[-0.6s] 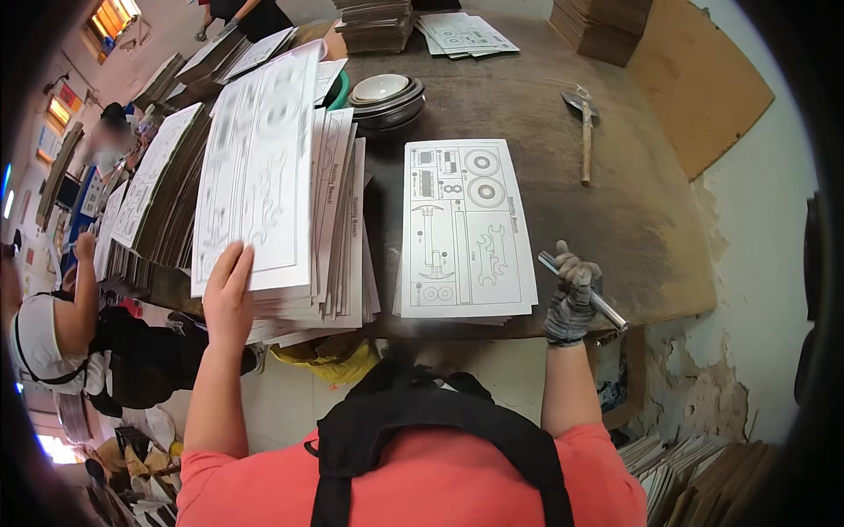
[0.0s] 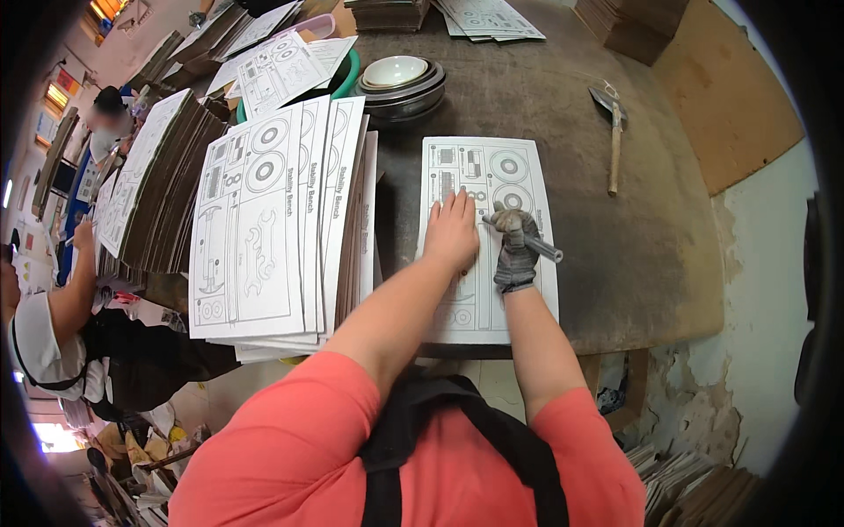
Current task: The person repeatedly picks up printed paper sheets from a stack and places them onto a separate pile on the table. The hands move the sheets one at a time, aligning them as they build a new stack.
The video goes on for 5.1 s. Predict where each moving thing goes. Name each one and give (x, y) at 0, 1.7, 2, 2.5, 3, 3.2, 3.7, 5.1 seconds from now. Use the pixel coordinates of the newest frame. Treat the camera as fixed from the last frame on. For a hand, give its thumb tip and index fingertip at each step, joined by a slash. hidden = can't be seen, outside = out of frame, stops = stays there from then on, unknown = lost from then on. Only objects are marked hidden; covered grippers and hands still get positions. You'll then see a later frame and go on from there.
metal rod tool: (530, 241) (614, 345) (587, 306) (532, 241) (509, 368) (505, 389) (599, 365) (523, 242)
printed paper sheet: (248, 221) (418, 158) (489, 237) (489, 237) (489, 237) (489, 237) (489, 246) hidden
left hand: (470, 226)/(472, 198) (342, 291)/(382, 253) (240, 317)/(258, 291) (475, 221)/(478, 197) (473, 221)/(476, 197) (473, 218)/(476, 195) (484, 331)/(507, 311) (477, 238)/(471, 208)
right hand: (509, 215)/(502, 228) (615, 320)/(602, 331) (579, 279)/(573, 298) (511, 215)/(505, 230) (480, 319)/(484, 310) (485, 353)/(489, 343) (600, 345)/(588, 354) (494, 217)/(490, 220)

